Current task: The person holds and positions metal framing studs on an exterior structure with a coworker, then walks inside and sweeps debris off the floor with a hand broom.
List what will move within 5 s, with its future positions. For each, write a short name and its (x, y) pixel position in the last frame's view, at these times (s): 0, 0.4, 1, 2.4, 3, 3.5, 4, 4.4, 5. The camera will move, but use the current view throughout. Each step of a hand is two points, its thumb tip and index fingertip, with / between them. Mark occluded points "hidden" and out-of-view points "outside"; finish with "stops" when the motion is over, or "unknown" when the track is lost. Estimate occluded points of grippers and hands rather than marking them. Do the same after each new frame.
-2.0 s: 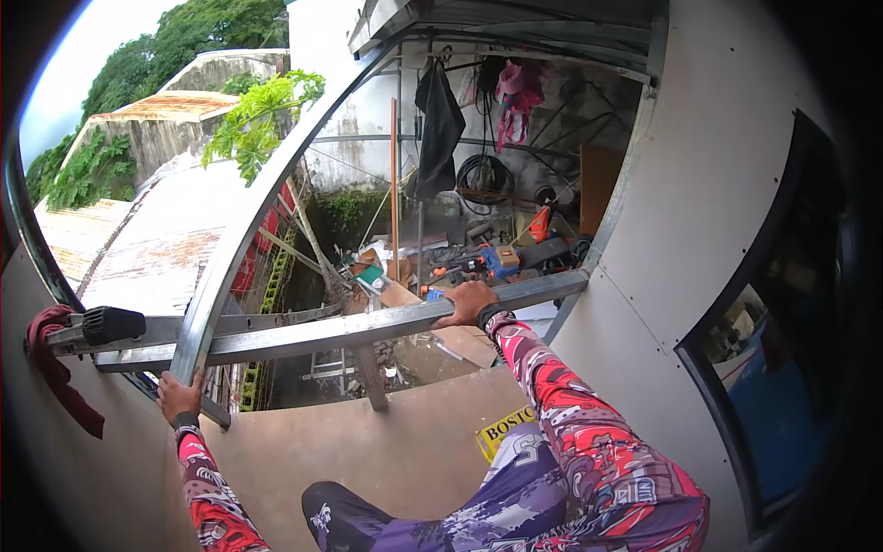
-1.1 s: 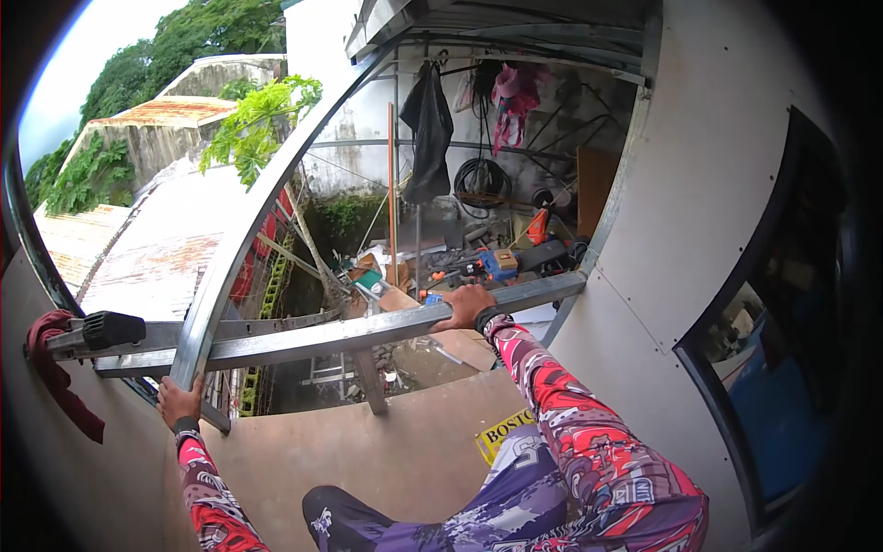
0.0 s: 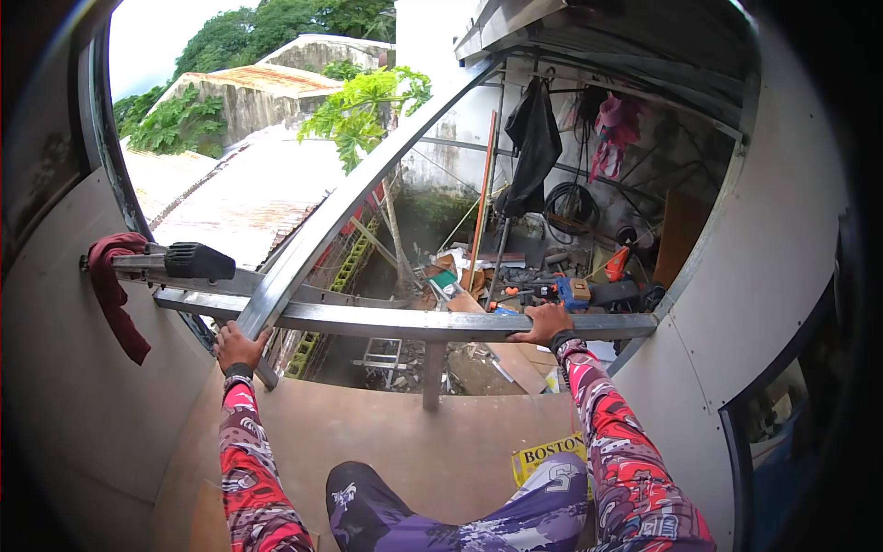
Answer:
long galvanized steel tube: (357, 187) (348, 195) (348, 194) (350, 192) (336, 202) (337, 203) (334, 208) (331, 215) (354, 190)
claw hammer with metal handle: hidden hidden hidden hidden outside (470, 13) (495, 257) (511, 282) (508, 302)
right hand: (509, 340)/(533, 322) (510, 340)/(528, 317) (508, 340)/(533, 323) (517, 344)/(524, 315) (435, 34)/(477, 35) (468, 21)/(478, 15) (518, 271)/(519, 261) (530, 301)/(531, 292) (529, 308)/(527, 289)

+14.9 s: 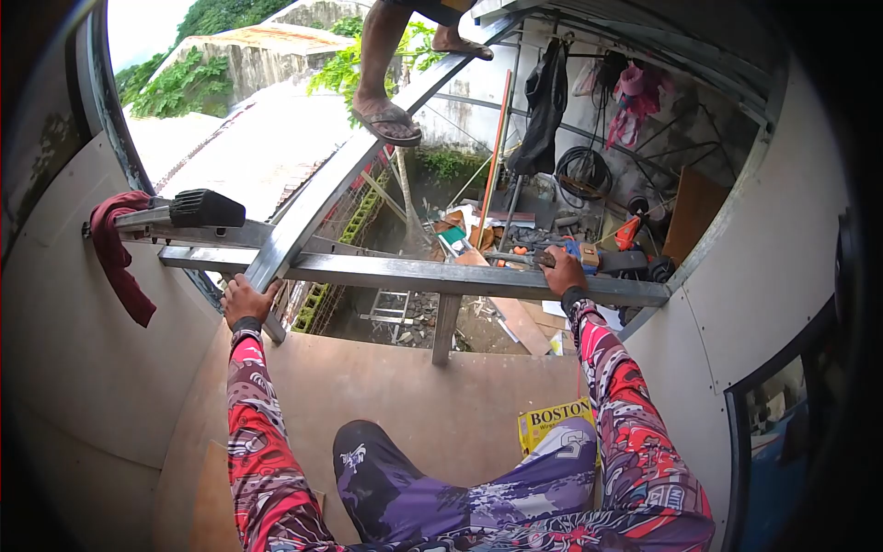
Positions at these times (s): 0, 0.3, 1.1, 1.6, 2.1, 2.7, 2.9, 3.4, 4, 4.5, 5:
long galvanized steel tube: (356, 153) (355, 154) (355, 153) (355, 153) (352, 153) (330, 181) (327, 183) (320, 189) (311, 200) (289, 228) (280, 240)
claw hammer with metal handle: (521, 258) (522, 258) (522, 258) (523, 259) (618, 274) (633, 406) (615, 407) (610, 406) stops
right hand: (543, 263)/(547, 255) (544, 265)/(547, 254) (542, 265)/(546, 254) (543, 265)/(546, 254) (614, 279)/(619, 273) (640, 439)/(629, 442) (630, 442)/(619, 443) stops

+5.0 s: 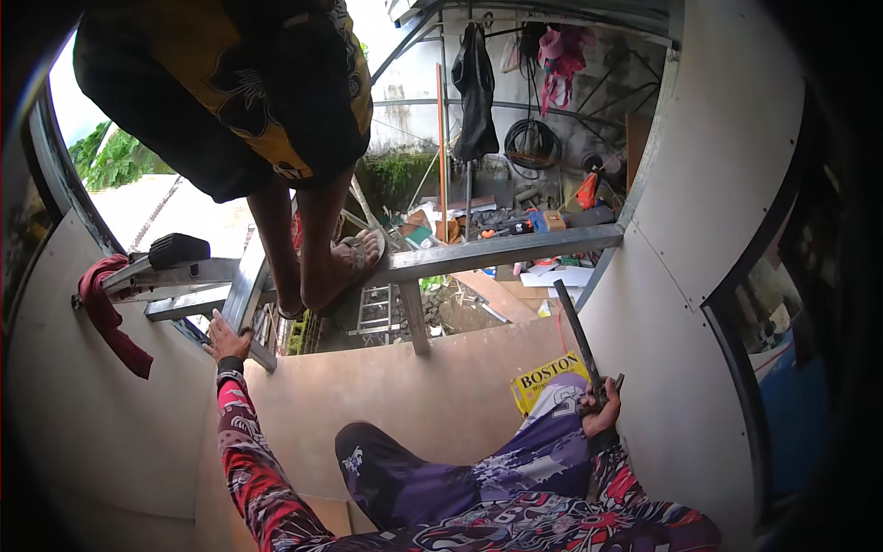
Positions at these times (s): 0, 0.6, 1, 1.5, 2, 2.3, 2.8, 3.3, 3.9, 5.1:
long galvanized steel tube: (250, 273) (330, 130) stops
claw hammer with metal handle: (584, 349) (582, 347) (578, 352) (606, 379) (626, 444) (629, 472) (665, 518) hidden hidden hidden
left hand: (250, 333)/(212, 309) (255, 374)/(239, 367) (307, 427)/(293, 432) (330, 460)/(310, 460) (480, 440)/(463, 445) (476, 507)/(457, 507) outside outside outside outside
right hand: (613, 378)/(603, 379) (612, 378)/(602, 380) (606, 376)/(601, 379) (634, 401)/(627, 410) (654, 465)/(649, 470) (657, 489)/(652, 493) (672, 524)/(669, 526) outside unknown

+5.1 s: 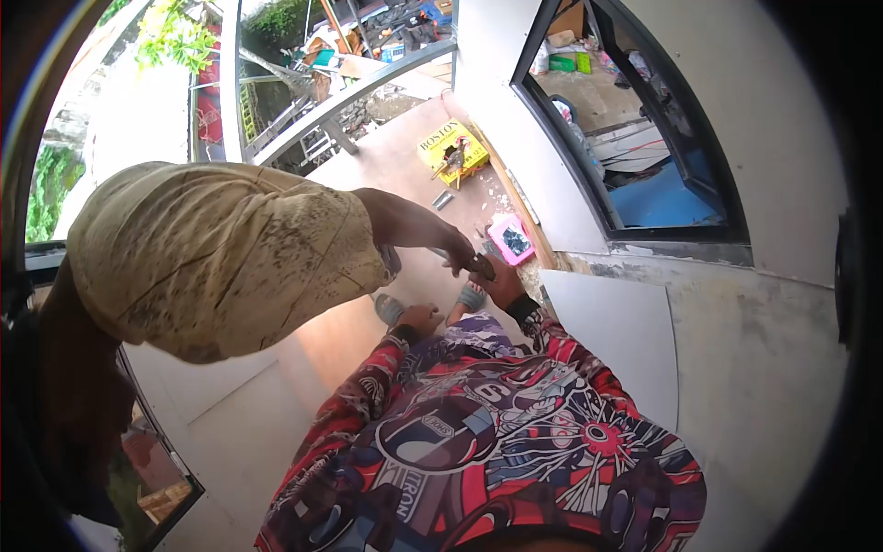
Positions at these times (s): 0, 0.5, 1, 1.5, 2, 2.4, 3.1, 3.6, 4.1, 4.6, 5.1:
long galvanized steel tube: (230, 69) (230, 69) (230, 69) (215, 69) (265, 47) (345, 17) (414, 25) (410, 18) (410, 18) (410, 18) hidden
claw hammer with metal handle: (466, 261) (296, 245) hidden hidden hidden hidden hidden hidden hidden hidden hidden
left hand: (440, 316)/(434, 311) (459, 301)/(457, 295) (303, 211)/(281, 213) (242, 213)/(220, 212) (317, 181)/(296, 180) (420, 134)/(392, 131) (476, 104)/(458, 109) (423, 156)/(421, 154) (390, 274)/(390, 273) (532, 359)/(529, 359) (563, 431)/(559, 426)
right hand: (471, 276)/(478, 263) (415, 261)/(409, 229) (545, 304)/(555, 297) (474, 266)/(483, 254) (486, 287)/(498, 276) (493, 340)/(505, 334) (438, 376)/(451, 378) (452, 378)/(465, 379) (460, 430)/(467, 430) (451, 495)/(455, 494) (439, 509)/(439, 506)

